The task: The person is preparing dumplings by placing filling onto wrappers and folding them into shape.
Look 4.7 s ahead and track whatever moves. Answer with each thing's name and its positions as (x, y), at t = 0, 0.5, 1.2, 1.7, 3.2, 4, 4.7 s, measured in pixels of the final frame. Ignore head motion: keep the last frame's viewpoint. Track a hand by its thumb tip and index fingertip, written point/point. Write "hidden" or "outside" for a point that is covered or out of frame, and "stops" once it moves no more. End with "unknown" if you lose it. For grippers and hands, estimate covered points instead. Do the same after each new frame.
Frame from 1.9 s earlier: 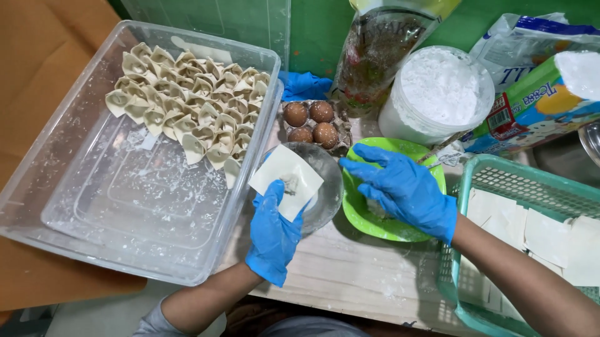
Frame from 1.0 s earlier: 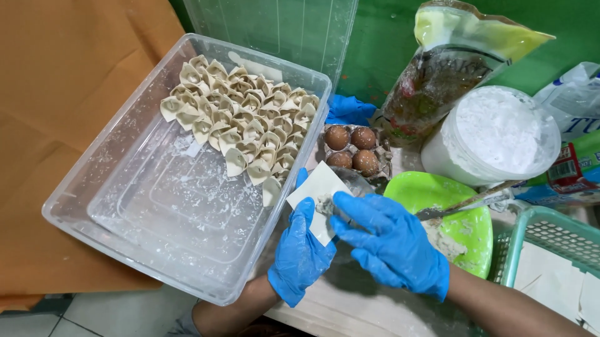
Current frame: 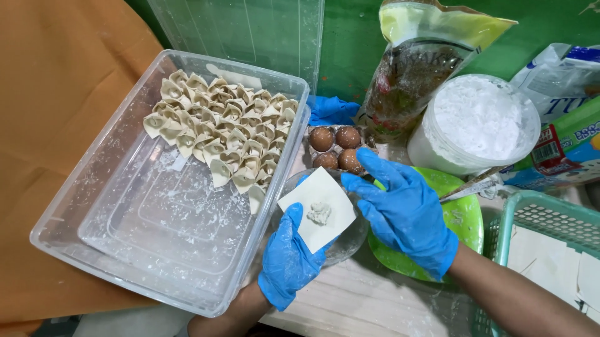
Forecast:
filled dumpling wrapper: (318, 211) (319, 211) (338, 221) (340, 224) (342, 219) (341, 222) (347, 236)
left hand: (292, 207)/(316, 193) (298, 207)/(317, 193) (346, 239)/(345, 203) (344, 234)/(351, 210) (338, 235)/(336, 212) (338, 235)/(335, 214) (340, 236)/(340, 229)
right hand: (360, 204)/(347, 185) (371, 200)/(348, 161) (357, 221)/(346, 206) (350, 218)/(352, 213) (353, 216)/(356, 211) (355, 210)/(352, 202) (358, 214)/(345, 212)

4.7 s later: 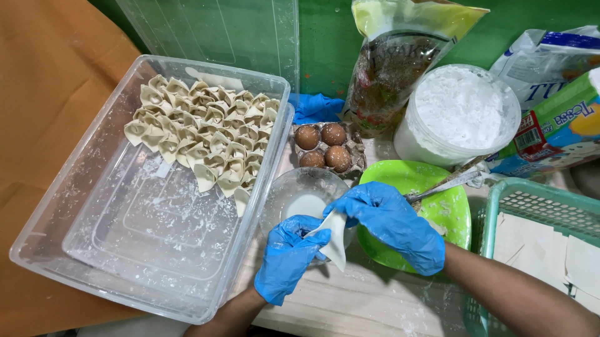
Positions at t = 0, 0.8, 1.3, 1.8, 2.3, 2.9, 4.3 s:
filled dumpling wrapper: (332, 233) (320, 220) (319, 226) (314, 228) (315, 232) (322, 224) (313, 228)
left hand: (326, 233)/(325, 226) (319, 225)/(312, 211) (322, 233)/(317, 218) (326, 233)/(325, 219) (320, 230)/(315, 217) (317, 225)/(315, 215) (301, 216)/(310, 206)
right hand: (341, 211)/(329, 208) (327, 243)/(316, 215) (330, 234)/(317, 208) (331, 240)/(317, 217) (334, 240)/(323, 221) (335, 219)/(330, 205) (343, 195)/(323, 194)

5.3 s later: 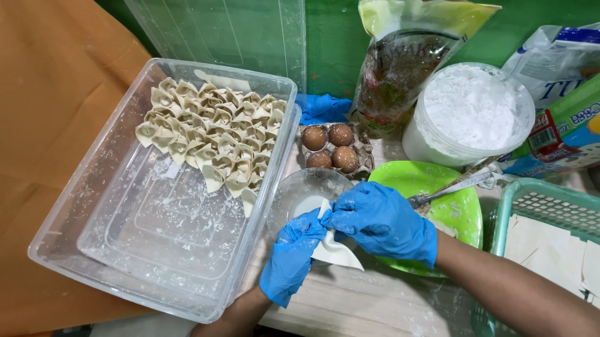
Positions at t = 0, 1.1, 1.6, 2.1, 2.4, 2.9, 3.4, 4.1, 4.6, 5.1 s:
filled dumpling wrapper: (330, 244) (319, 230) (325, 235) (331, 240) (331, 239) (335, 242) (332, 230) (330, 228) (253, 281) hidden
left hand: (323, 227)/(330, 213) (319, 223)/(329, 219) (325, 230)/(338, 226) (326, 250)/(339, 230) (327, 250)/(335, 230) (336, 241)/(356, 225) (321, 220)/(334, 206) (321, 215)/(336, 214) (259, 299)/(254, 231) (163, 186)/(165, 169)
right hand: (332, 228)/(322, 223) (334, 232)/(324, 216) (335, 234)/(327, 216) (344, 231)/(326, 212) (334, 241)/(322, 208) (329, 231)/(330, 224) (337, 208)/(332, 202) (341, 207)/(333, 201) (245, 264)/(263, 260) (172, 159)/(185, 162)

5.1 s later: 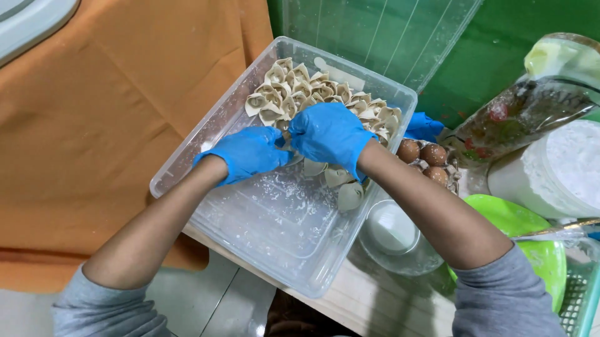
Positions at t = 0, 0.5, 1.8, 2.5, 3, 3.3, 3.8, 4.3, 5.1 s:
left hand: (293, 161)/(286, 145) (292, 159)/(289, 151) (298, 157)/(292, 156) (302, 167)/(301, 160) (305, 159)/(305, 155) (306, 163)/(304, 160) (312, 168)/(294, 166) (359, 168)/(358, 157) outside/(504, 319)
right hand: (295, 138)/(306, 143) (296, 141)/(303, 142) (323, 156)/(327, 152) (323, 150)/(319, 151) (311, 149)/(319, 154) (326, 119)/(324, 125) (377, 122)/(375, 115) (430, 184)/(420, 169) outside

